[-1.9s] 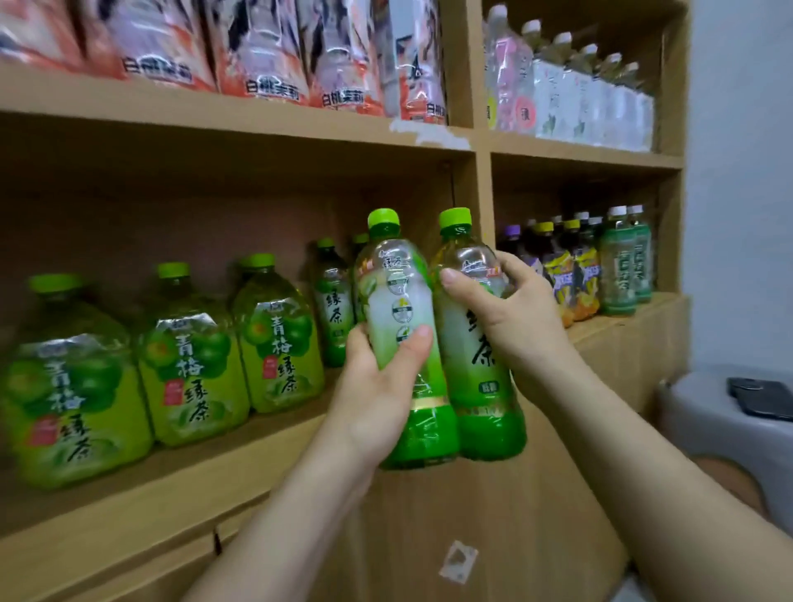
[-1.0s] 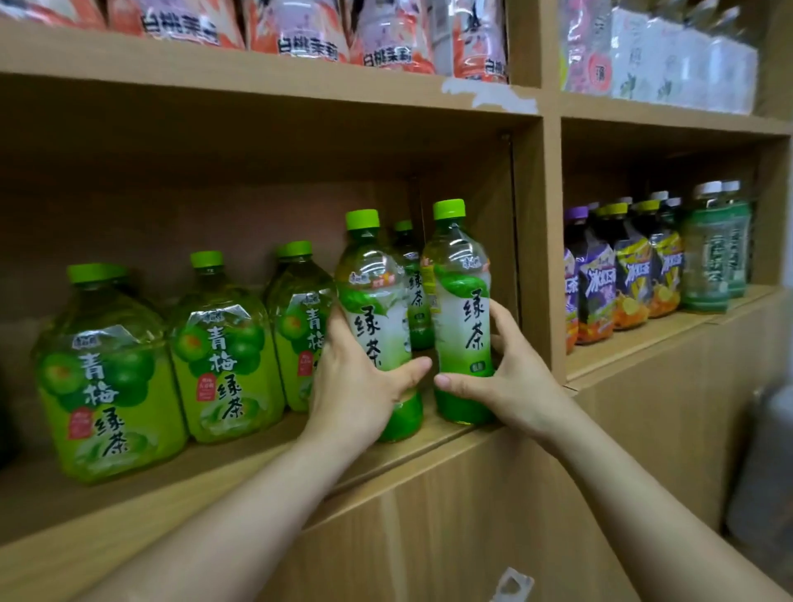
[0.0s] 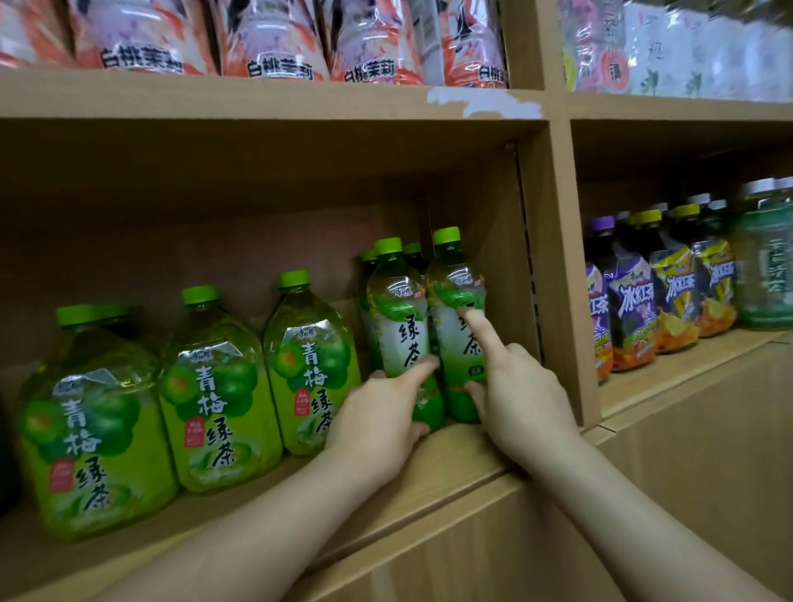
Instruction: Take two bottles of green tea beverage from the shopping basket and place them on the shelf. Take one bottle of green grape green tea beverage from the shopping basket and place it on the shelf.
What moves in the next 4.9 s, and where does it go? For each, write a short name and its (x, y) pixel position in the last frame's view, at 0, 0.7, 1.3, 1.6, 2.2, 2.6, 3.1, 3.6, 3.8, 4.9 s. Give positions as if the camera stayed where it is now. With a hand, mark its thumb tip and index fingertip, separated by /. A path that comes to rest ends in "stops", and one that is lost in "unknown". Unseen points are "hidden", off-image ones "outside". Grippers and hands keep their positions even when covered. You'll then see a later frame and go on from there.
slim green tea bottle with green and white label: (404, 338) (397, 324) (400, 327) (399, 326) (399, 325) (398, 314) stops
slim green tea bottle with green and white label: (460, 325) (441, 315) (447, 317) stops
left hand: (431, 419)/(440, 349) (403, 388)/(412, 354) (391, 404)/(426, 361) (405, 404)/(418, 360) (418, 405)/(418, 355) (468, 340)/(477, 325) outside unknown
right hand: (468, 371)/(468, 297) (432, 319)/(443, 270) (453, 310)/(453, 249) (460, 382)/(445, 323) (443, 394)/(436, 342) (526, 371)/(511, 329) unknown

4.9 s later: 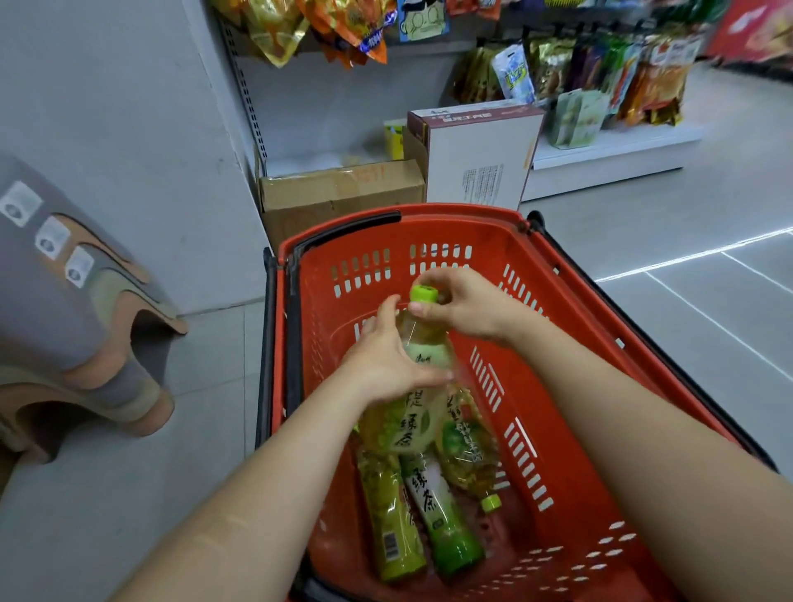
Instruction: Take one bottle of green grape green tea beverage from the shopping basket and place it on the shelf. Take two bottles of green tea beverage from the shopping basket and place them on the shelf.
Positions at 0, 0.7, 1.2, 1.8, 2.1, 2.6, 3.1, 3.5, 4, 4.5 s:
large green grape tea bottle: (406, 379) (211, 228) hidden hidden hidden hidden hidden hidden hidden hidden
left hand: (460, 371)/(402, 290) (198, 152)/(225, 168) unknown
right hand: (405, 307)/(408, 296) (232, 154)/(216, 132) unknown

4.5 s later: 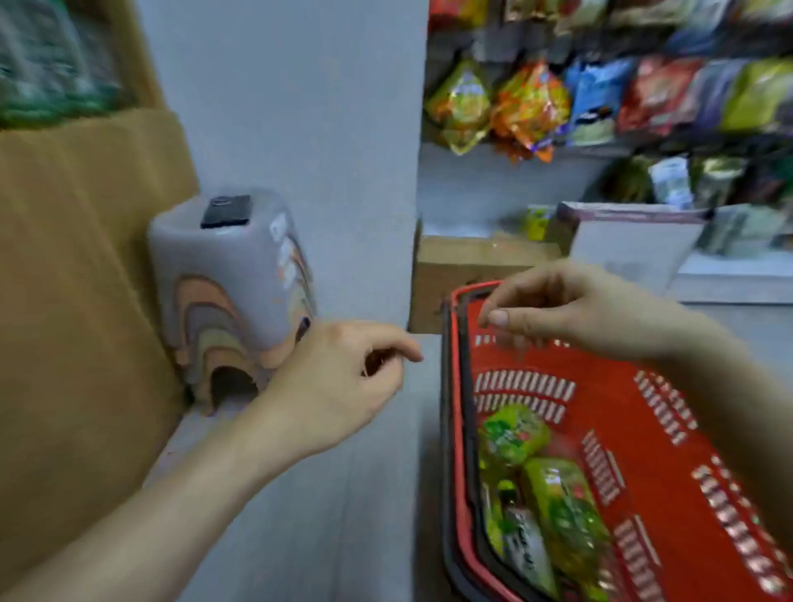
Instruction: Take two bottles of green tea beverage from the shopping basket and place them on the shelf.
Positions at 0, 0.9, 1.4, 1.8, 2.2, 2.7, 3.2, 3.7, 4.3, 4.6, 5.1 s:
slim green tea bottle with green and white label: (524, 544) (524, 544) (524, 544) (524, 544) (557, 584) (548, 582) (598, 392) (556, 286) outside hidden hidden
slim yellow-green plum tea bottle: (491, 521) (491, 521) (491, 521) (535, 558) (656, 455) (654, 443) (659, 415) (635, 367) (162, 311) hidden hidden
left hand: (396, 359)/(420, 359) (498, 489)/(492, 474) (483, 486)/(483, 464) (517, 471)/(516, 473) (566, 494)/(556, 482) (494, 529)/(507, 505) (567, 367)/(597, 344) (519, 183)/(529, 224) (30, 117)/(93, 97) unknown
right hand: (488, 319)/(481, 329) (526, 463)/(522, 439) (523, 504)/(500, 466) (504, 517)/(505, 483) (595, 422)/(611, 372) (598, 407)/(600, 349) (608, 395)/(601, 369) (574, 302)/(527, 264) (105, 59)/(98, 70) unknown

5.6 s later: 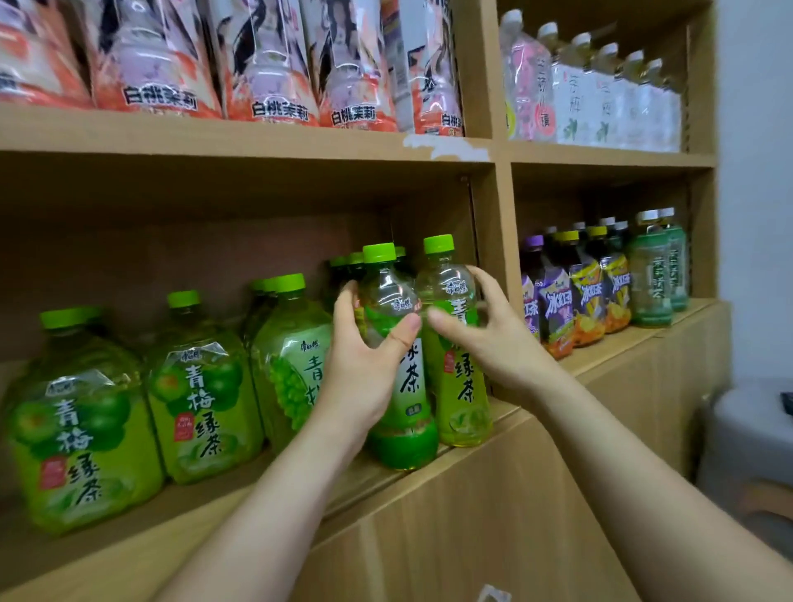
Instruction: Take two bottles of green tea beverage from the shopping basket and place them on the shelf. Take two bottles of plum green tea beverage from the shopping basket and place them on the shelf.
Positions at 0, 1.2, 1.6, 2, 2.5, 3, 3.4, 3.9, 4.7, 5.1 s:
slim green tea bottle with green and white label: (393, 360) (394, 328) (394, 327) (393, 329) (395, 330) (402, 334) stops
slim yellow-green plum tea bottle: (454, 344) (437, 320) (438, 321) (434, 320) (438, 321) (454, 310) stops
left hand: (423, 319)/(365, 278) (407, 379)/(417, 314) (401, 390)/(431, 336) (422, 405)/(424, 370) (439, 409)/(422, 350) (580, 395)/(596, 375) unknown
right hand: (425, 316)/(455, 268) (442, 356)/(460, 287) (458, 366)/(464, 296) (454, 385)/(442, 327) (443, 392)/(441, 334) (717, 436)/(653, 394) unknown

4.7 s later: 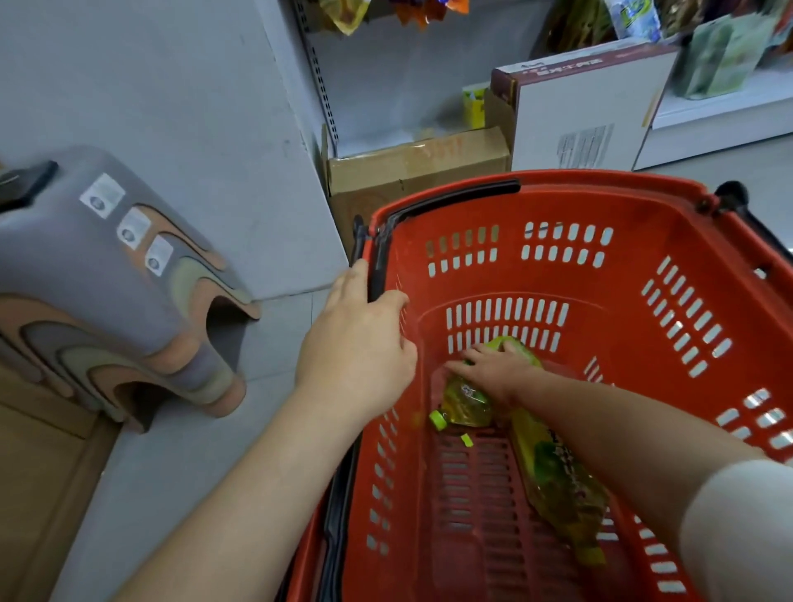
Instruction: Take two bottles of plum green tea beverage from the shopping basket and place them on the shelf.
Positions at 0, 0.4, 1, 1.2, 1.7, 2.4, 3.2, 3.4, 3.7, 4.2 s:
large plum green tea bottle: (483, 382) (504, 335) (676, 311) (690, 305) (710, 270) (696, 209) hidden hidden hidden hidden
large plum green tea bottle: (558, 474) (558, 474) (558, 474) (558, 474) (573, 457) (555, 269) hidden hidden hidden hidden
left hand: (407, 326)/(405, 282) (453, 307)/(436, 277) (680, 220)/(640, 221) (582, 321)/(576, 320) (572, 453)/(628, 456) (606, 295)/(520, 197) unknown
right hand: (501, 417)/(447, 357) (472, 364)/(485, 273) (659, 278)/(626, 235) (666, 268)/(661, 230) (691, 225)/(692, 204) (752, 120)/(677, 158) unknown

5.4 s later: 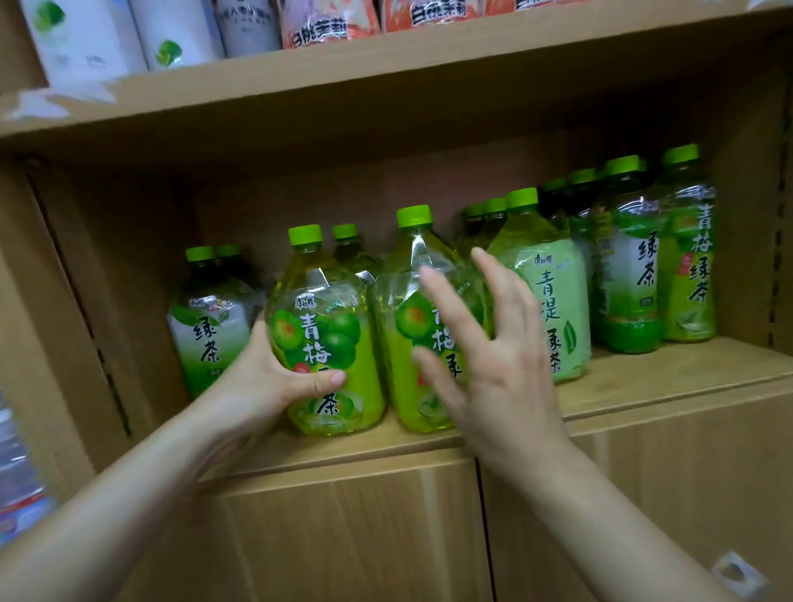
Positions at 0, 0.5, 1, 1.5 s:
large plum green tea bottle: (429, 329) (432, 313) (446, 313) (456, 311)
large plum green tea bottle: (325, 338) (341, 329) (354, 326) (362, 324)
left hand: (356, 381)/(314, 317) (372, 371)/(330, 314) (398, 354)/(323, 306) (402, 358)/(324, 307)
right hand: (410, 346)/(430, 264) (390, 408)/(406, 295) (476, 354)/(573, 236) (481, 351)/(585, 233)

